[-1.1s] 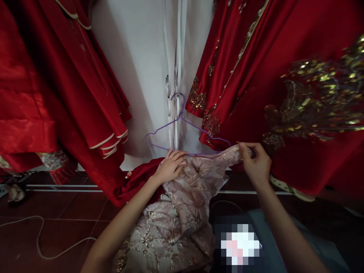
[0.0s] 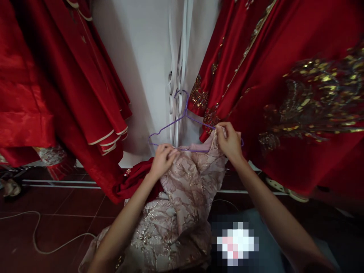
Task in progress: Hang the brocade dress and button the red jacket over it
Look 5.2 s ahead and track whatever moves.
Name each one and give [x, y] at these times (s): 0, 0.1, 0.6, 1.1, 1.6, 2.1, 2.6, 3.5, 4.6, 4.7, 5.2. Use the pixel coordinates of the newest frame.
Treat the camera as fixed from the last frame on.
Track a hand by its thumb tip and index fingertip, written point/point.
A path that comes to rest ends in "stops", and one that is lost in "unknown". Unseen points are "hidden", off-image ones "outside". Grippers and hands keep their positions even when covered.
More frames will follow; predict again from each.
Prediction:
red jacket with floral clasps: [136, 179] [136, 179] [136, 179] [136, 179] [141, 183] [141, 171] [151, 171] [153, 155] [179, 142] [179, 144] [180, 151]
pink brocade dress: [173, 211] [173, 211] [173, 209] [174, 209] [175, 210] [174, 211] [178, 212] [170, 223] stops
left hand: [177, 153]/[176, 153] [161, 147]/[159, 147] [145, 148]/[145, 149] [148, 139]/[149, 139] [142, 173]/[143, 156] [141, 135]/[140, 140] [170, 123]/[167, 123] [160, 125]/[161, 131] [167, 141]/[165, 139] [165, 142]/[164, 138] [174, 154]/[174, 147]
right hand: [218, 128]/[216, 128] [219, 127]/[218, 126] [220, 126]/[218, 125] [219, 127]/[217, 126] [216, 130]/[214, 129] [215, 130]/[213, 131] [211, 129]/[215, 137] [182, 144]/[181, 138] [196, 136]/[198, 136] [181, 145]/[182, 143] [185, 153]/[187, 151]

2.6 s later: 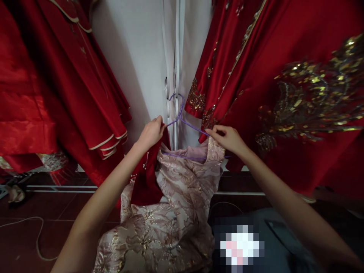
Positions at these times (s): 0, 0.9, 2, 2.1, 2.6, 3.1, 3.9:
red jacket with floral clasps: [146, 174] [150, 159] [175, 145] [174, 147] [176, 153] [176, 157] [176, 156]
pink brocade dress: [173, 214] [165, 225] stops
left hand: [168, 126]/[165, 126] [158, 128]/[159, 134] [166, 144]/[163, 141] [163, 145]/[162, 141] [172, 156]/[172, 150] [176, 157]/[172, 153] [177, 160]/[178, 156]
right hand: [207, 131]/[212, 138] [180, 147]/[180, 141] [194, 138]/[195, 138] [179, 147]/[179, 145] [183, 155]/[185, 153] [185, 157]/[183, 152] [182, 154]/[180, 151]

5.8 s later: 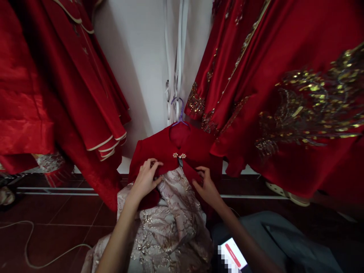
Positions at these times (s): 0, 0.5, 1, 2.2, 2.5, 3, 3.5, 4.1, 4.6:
red jacket with floral clasps: [175, 161] [173, 165] [174, 166] [174, 166] [175, 166] [174, 166] [174, 169] stops
left hand: [162, 177]/[164, 165] [179, 179]/[181, 177] [168, 182]/[170, 180] [160, 173]/[158, 168] [160, 171]/[159, 168] [160, 176]/[158, 172] [168, 192]/[172, 188] stops
right hand: [193, 180]/[196, 169] [193, 169]/[189, 161] [175, 172]/[171, 166] [164, 169]/[160, 165] [164, 168]/[160, 164] [173, 168]/[170, 165] [178, 192]/[181, 189] [174, 184]/[176, 184] [173, 185]/[174, 180]

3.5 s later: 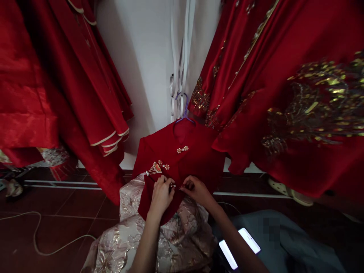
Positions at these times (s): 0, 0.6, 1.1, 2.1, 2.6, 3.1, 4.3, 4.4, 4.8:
left hand: [171, 188]/[174, 184] [173, 186]/[173, 182] [172, 186]/[172, 183] [173, 187]/[173, 184] [174, 188]/[172, 186] [174, 183]/[172, 181] [179, 153]/[179, 150] [183, 151]/[183, 148] [184, 151]/[183, 148]
right hand: [181, 188]/[183, 185] [177, 181]/[178, 181] [176, 182]/[177, 177] [184, 181]/[183, 179] [178, 186]/[177, 182] [180, 186]/[179, 184] [189, 199]/[185, 196] [192, 200]/[188, 197] [188, 201]/[186, 196]

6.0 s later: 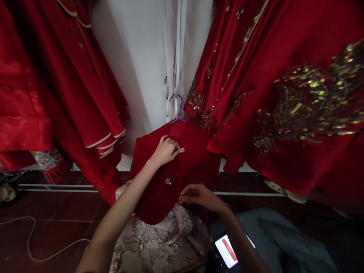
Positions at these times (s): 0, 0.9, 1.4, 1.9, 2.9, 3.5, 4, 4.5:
red jacket with floral clasps: [174, 168] [164, 170] [147, 166] [139, 186] stops
pink brocade dress: [160, 241] [160, 241] [169, 212] [169, 210] stops
left hand: [180, 151]/[180, 151] [150, 147]/[152, 130] unknown
right hand: [184, 201]/[181, 197] [183, 139]/[198, 136] [204, 142]/[213, 148] [209, 139]/[208, 139] [219, 156]/[217, 152] [238, 143]/[238, 141] [212, 130]/[211, 129] [210, 131]/[210, 131]

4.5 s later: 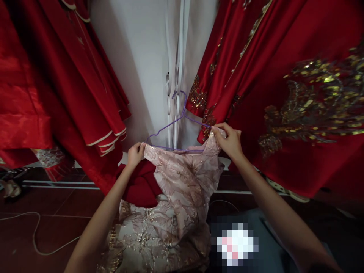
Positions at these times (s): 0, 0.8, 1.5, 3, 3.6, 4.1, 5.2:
red jacket with floral clasps: [141, 185] [141, 185] [141, 185] [141, 166] [146, 156] [140, 165] [136, 163]
left hand: [146, 145]/[145, 150] [144, 145]/[144, 147] [156, 134]/[157, 133] [149, 134]/[145, 132] [157, 128]/[152, 133] [154, 145]/[143, 148] [138, 138]/[131, 139]
right hand: [213, 129]/[213, 129] [214, 128]/[213, 128] [213, 130]/[211, 132] [212, 134]/[216, 137] [213, 134]/[219, 138] [212, 131]/[221, 138] [212, 131]/[219, 135]

